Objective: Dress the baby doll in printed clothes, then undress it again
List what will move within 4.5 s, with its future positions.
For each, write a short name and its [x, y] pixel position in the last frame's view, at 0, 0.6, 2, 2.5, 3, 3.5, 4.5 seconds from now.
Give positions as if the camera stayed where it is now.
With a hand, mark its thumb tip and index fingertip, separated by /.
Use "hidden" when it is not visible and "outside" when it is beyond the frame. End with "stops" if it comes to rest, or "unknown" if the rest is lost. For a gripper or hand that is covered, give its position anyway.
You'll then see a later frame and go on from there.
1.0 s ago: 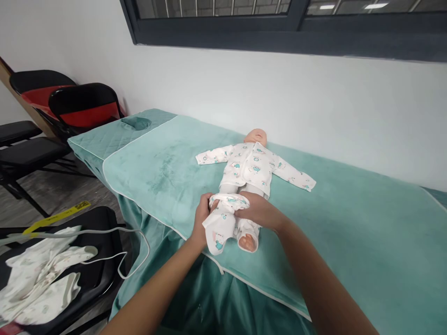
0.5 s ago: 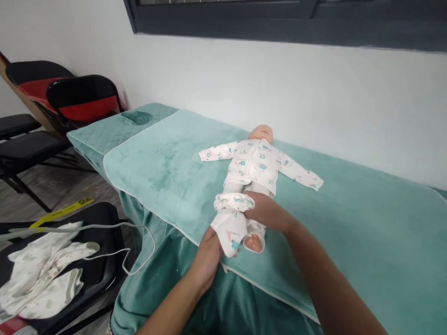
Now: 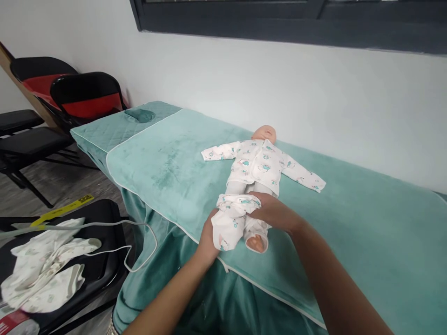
printed baby pants: [237, 220] [238, 216] [234, 224] [233, 227] [233, 228] [234, 227] [236, 207]
left hand: [235, 223]/[233, 218] [225, 211]/[219, 202] [235, 245]/[225, 216] [220, 246]/[221, 235] [204, 271]/[212, 259] [226, 213]/[228, 205] [226, 183]/[228, 180]
right hand: [242, 209]/[239, 206] [250, 200]/[249, 199] [246, 209]/[239, 204] [242, 208]/[239, 205] [241, 207]/[240, 207] [240, 221]/[233, 210] [246, 196]/[249, 199]

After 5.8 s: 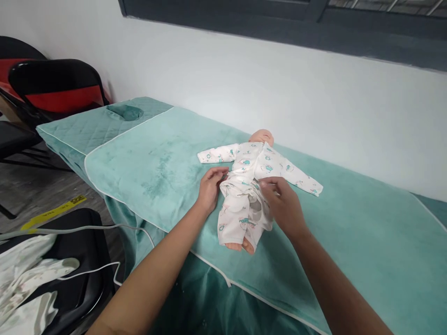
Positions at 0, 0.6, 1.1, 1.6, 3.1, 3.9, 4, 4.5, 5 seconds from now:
left hand: [224, 182]/[226, 171] [230, 183]/[234, 172] [228, 181]/[235, 168] [212, 154]/[215, 161] [229, 192]/[221, 190] [240, 188]/[242, 185] [248, 192]/[250, 189] [238, 171]/[239, 166] [247, 158]/[246, 157]
right hand: [256, 188]/[259, 188] [269, 176]/[269, 180] [309, 211]/[307, 218] [295, 213]/[294, 218] [274, 192]/[272, 190] [268, 194]/[262, 195] [272, 188]/[264, 188] [266, 180]/[266, 162] [272, 164]/[270, 158]

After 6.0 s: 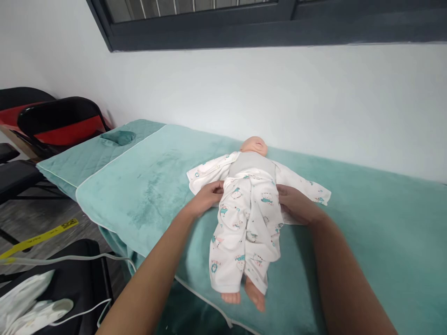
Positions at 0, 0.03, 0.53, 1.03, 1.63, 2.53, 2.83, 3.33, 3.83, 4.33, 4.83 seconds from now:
printed baby pants: [247, 228] [246, 228] [248, 227] [244, 223] [246, 227] [245, 219] [245, 217] [247, 220] stops
left hand: [229, 200]/[227, 196] [229, 198]/[226, 195] [231, 180]/[226, 179] unknown
right hand: [268, 199]/[265, 194] [267, 199]/[264, 194] [271, 189]/[265, 188] [273, 183]/[270, 191] [273, 180]/[267, 178] [268, 167]/[268, 173] [264, 162]/[266, 167] [266, 162]/[266, 162] [272, 181]/[269, 184] [266, 186]/[263, 181] [265, 183]/[259, 182]

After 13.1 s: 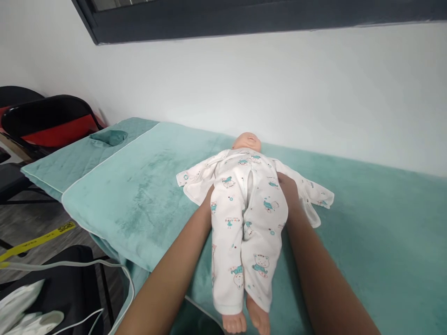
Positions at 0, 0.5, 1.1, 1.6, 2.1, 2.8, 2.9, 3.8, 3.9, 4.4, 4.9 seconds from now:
printed baby pants: [247, 226] [245, 225] [244, 224] [241, 224] [239, 233] [241, 226] [241, 226] [241, 237] [241, 236] [243, 240] [244, 242]
right hand: [268, 181]/[265, 182] [267, 166]/[264, 164] [277, 190]/[277, 185] [235, 311]/[226, 292] outside [258, 303]/[255, 295] [259, 308]/[255, 304] outside outside [281, 274]/[275, 268] [268, 207]/[269, 189]

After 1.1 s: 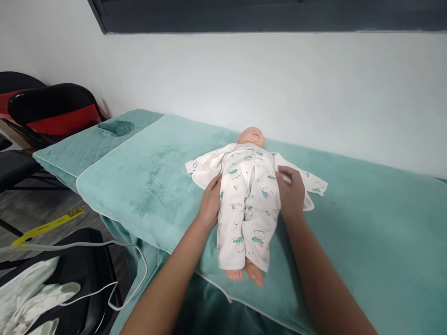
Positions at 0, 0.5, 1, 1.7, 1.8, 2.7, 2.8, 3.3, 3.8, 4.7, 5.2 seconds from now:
printed baby pants: [248, 207] [246, 205] [245, 212] [246, 207] [246, 207] [247, 215] [246, 215] [248, 218] stops
left hand: [227, 182]/[229, 176] [225, 278]/[233, 252] [216, 275]/[222, 262] [246, 286]/[260, 270] [249, 283]/[261, 268] [239, 298]/[250, 297] [237, 300]/[248, 298] [251, 210]/[249, 208] [248, 199]/[245, 207] [249, 202]/[248, 205] [239, 200]/[241, 199]
right hand: [278, 177]/[279, 173] [241, 273]/[233, 258] [237, 290]/[229, 293] [259, 268]/[257, 263] [261, 271]/[257, 269] [270, 305]/[264, 300] [268, 305]/[260, 302] [281, 243]/[276, 239] [271, 192]/[271, 177] [262, 197]/[268, 177] [264, 197]/[269, 177]

